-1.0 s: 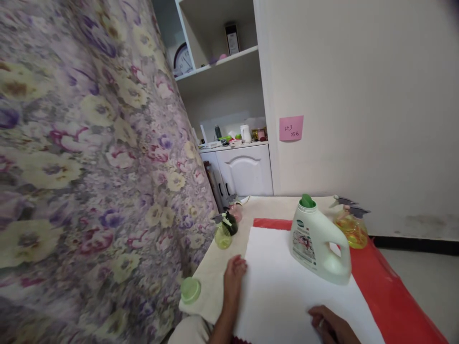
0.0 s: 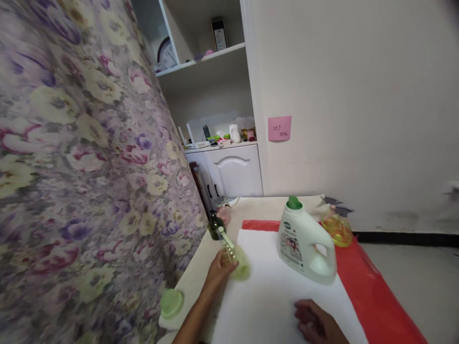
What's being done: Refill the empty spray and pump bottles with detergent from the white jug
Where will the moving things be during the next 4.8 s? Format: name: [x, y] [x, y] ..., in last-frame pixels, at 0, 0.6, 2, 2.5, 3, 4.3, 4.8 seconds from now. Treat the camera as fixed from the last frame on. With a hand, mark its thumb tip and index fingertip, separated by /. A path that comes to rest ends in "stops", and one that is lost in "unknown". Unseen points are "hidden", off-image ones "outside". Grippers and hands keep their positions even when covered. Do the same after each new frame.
translucent green spray bottle body: [237, 264] [303, 330] [301, 327] [302, 325] [306, 333] [290, 319] [295, 306]
gray and green trigger spray head with tube: [225, 239] [279, 273] [276, 275] [276, 273] [276, 270] [226, 247] [240, 255]
left hand: [237, 261]/[230, 249] [277, 289]/[281, 270] [284, 285]/[287, 281] [281, 285]/[286, 277] [282, 284]/[283, 268] [240, 253]/[238, 245] [248, 260]/[246, 263]
right hand: [301, 325]/[294, 304] [327, 339]/[296, 305] outside/[298, 307] outside/[298, 307] outside/[297, 303] outside/[297, 305] [312, 327]/[299, 297]

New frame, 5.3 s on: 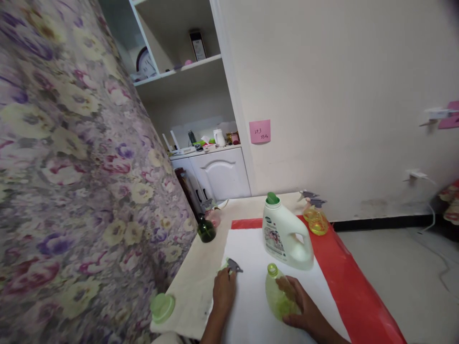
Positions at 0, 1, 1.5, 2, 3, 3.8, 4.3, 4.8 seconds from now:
translucent green spray bottle body: [280, 294] [272, 288] [271, 287] [270, 287] [268, 289] [267, 293] stops
white detergent jug with green spout: [285, 234] [285, 234] [283, 232] [282, 228] [346, 296] [352, 299] [348, 290] [342, 281]
left hand: [233, 271]/[232, 269] [273, 306]/[261, 272] [274, 304]/[263, 271] unknown
right hand: [287, 321]/[282, 280] [293, 285]/[295, 263] [291, 234]/[293, 229] [288, 227]/[292, 228] [339, 289]/[321, 253] [336, 296]/[319, 259] [330, 287]/[312, 251] [325, 283]/[311, 252]

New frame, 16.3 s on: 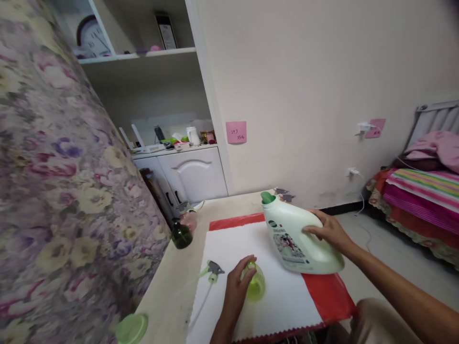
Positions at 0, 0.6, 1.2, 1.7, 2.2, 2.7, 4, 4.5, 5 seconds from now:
translucent green spray bottle body: [255, 284] [253, 282] [254, 283] [255, 284] [256, 282] [261, 291] [265, 292] stops
gray and green trigger spray head with tube: [214, 269] [214, 269] [214, 269] [214, 273] [215, 272] [210, 262] [242, 263] stops
white detergent jug with green spout: [299, 238] [266, 232] stops
left hand: [254, 269]/[255, 259] [255, 275]/[255, 261] [258, 286]/[250, 262] [214, 282]/[212, 277] [216, 283]/[216, 277] [213, 268]/[212, 268] [253, 275]/[246, 266] [255, 276]/[249, 266] [256, 278]/[251, 267]
right hand: [304, 228]/[301, 213] [275, 228]/[277, 216] [296, 238]/[298, 226] [270, 295]/[265, 265] [258, 304]/[253, 266] [263, 312]/[256, 275] [266, 313]/[259, 273] stops

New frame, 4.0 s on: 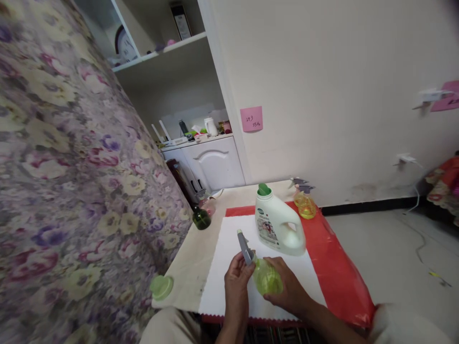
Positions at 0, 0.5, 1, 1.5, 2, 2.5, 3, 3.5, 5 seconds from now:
translucent green spray bottle body: [267, 278] [267, 277] [268, 280] [267, 283] [268, 283] [269, 284] [269, 286] [268, 288] [267, 291]
gray and green trigger spray head with tube: [245, 248] [245, 248] [246, 249] [247, 249] [249, 250] [251, 250] [252, 251] [252, 255] [246, 253]
left hand: [253, 261]/[248, 251] [255, 262]/[251, 252] [256, 264]/[253, 254] [255, 263]/[252, 252] [258, 261]/[254, 252] [257, 261]/[252, 252] [255, 261]/[251, 252] [255, 260]/[252, 251] [256, 263]/[259, 257]
right hand: [267, 297]/[263, 260] [270, 297]/[264, 259] [269, 298]/[265, 261] [268, 303]/[263, 263] [269, 303]/[263, 263] [269, 303]/[263, 263] [267, 301]/[263, 266] [267, 304]/[262, 265] [271, 309]/[262, 266]

